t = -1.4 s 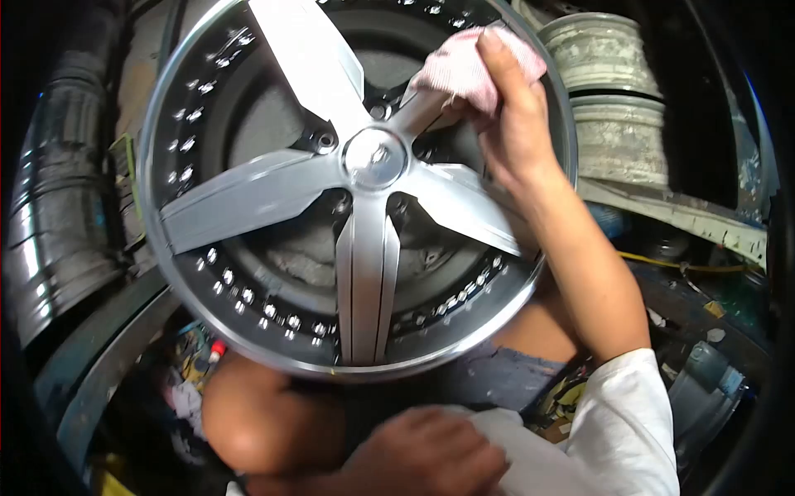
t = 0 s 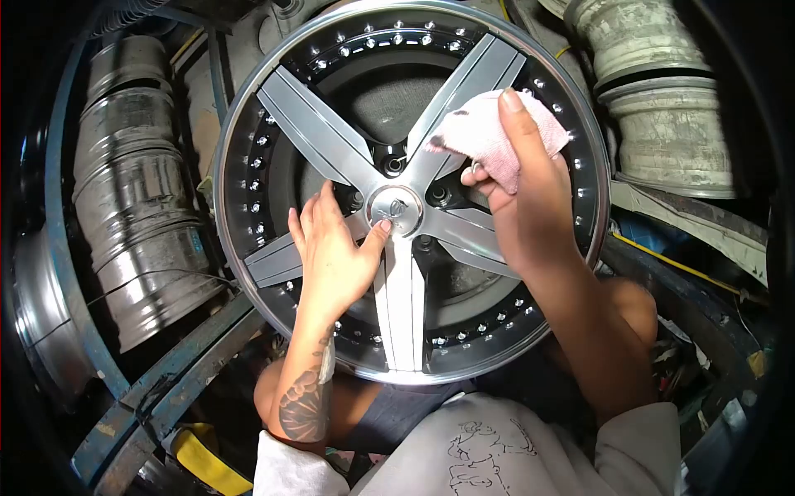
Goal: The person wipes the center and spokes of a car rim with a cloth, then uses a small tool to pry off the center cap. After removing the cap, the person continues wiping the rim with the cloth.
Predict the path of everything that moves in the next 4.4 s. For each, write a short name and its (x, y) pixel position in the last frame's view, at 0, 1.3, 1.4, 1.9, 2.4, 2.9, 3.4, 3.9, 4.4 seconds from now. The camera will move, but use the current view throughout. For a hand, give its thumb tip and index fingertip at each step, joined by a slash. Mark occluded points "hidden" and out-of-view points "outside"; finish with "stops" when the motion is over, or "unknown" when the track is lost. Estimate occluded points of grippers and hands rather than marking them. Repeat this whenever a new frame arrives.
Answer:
pink cloth: (494, 134) (468, 146) (470, 150) (443, 204) (549, 202) (412, 178) stops
left hand: (384, 227)/(324, 186) (316, 216)/(306, 192) (283, 243)/(297, 241) (394, 384)/(390, 375) outside (309, 293)/(293, 274) (351, 288)/(348, 232) (345, 318)/(354, 257) (335, 325)/(349, 265)
right hand: (515, 101)/(482, 107) (487, 114)/(451, 118) (493, 114)/(453, 116) (456, 195)/(438, 172) (587, 191)/(565, 167) (404, 188)/(396, 167) (405, 200)/(402, 167) (412, 201)/(407, 161) (410, 199)/(406, 162)

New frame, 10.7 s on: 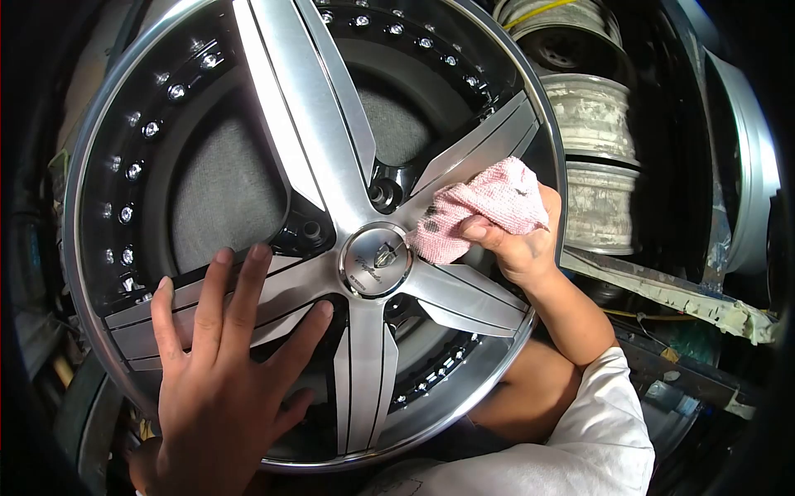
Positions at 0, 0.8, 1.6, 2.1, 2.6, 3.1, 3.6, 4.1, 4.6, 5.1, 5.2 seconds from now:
pink cloth: (482, 207) (490, 206) (500, 205) (492, 211) (485, 211) (482, 213) (481, 220) (484, 226) stops
left hand: (287, 408)/(316, 322) (301, 402)/(324, 324) (318, 403)/(343, 325) (320, 403)/(345, 324) (313, 402)/(341, 325) (308, 403)/(338, 323) (304, 400)/(334, 324) stops
right hand: (458, 231)/(461, 193) (462, 230)/(466, 197) (477, 231)/(474, 198) (470, 240)/(466, 201) (462, 239)/(461, 202) (457, 245)/(456, 207) (460, 251)/(461, 210) (461, 256)/(468, 217) stops

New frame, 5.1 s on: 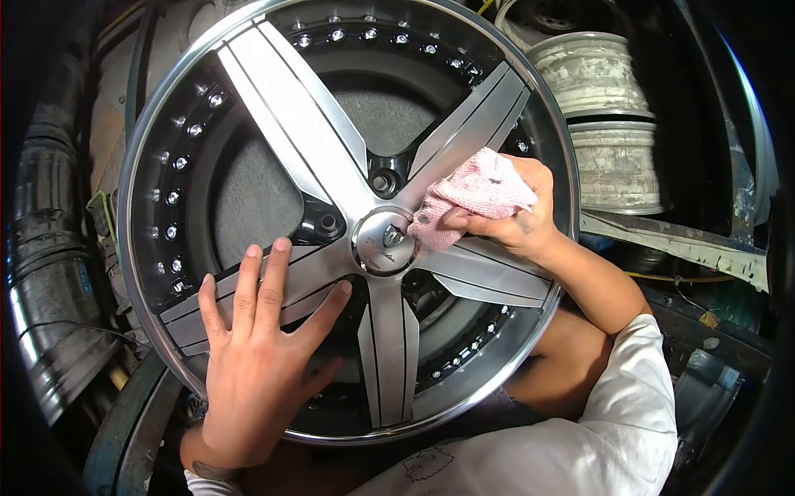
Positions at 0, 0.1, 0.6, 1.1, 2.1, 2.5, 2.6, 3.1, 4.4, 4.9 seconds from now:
pink cloth: (472, 195) (472, 194) (475, 190) (477, 187) (477, 183) (480, 166) (475, 174) (461, 186) stops
right hand: (453, 222)/(452, 189) (452, 222)/(452, 189) (455, 216)/(454, 183) (457, 212)/(455, 181) (458, 209)/(457, 174) (466, 188)/(462, 159) (458, 196)/(456, 166) (443, 214)/(443, 178) (437, 210)/(439, 177) (438, 206)/(441, 173)

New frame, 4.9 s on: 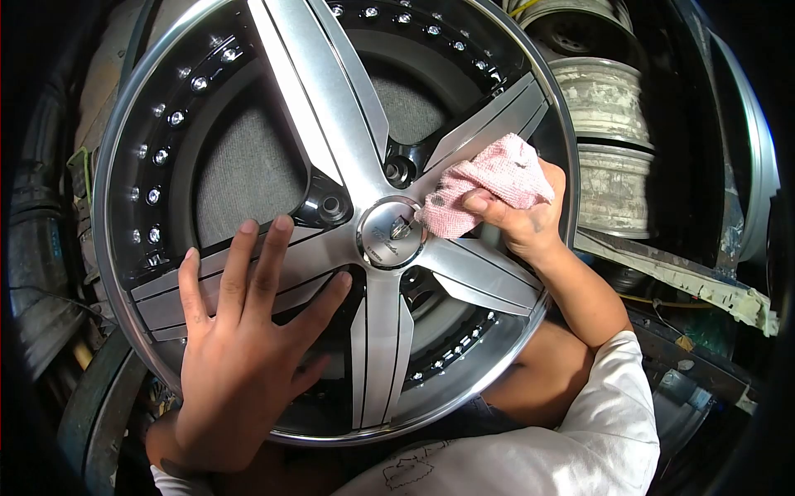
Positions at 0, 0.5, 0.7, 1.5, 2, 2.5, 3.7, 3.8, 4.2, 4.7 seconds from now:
right hand: (461, 202)/(468, 169) (462, 206)/(466, 173) (459, 212)/(464, 178) (458, 217)/(464, 182) (459, 219)/(468, 184) (460, 217)/(467, 183) (461, 217)/(467, 181) (462, 217)/(468, 181) stops

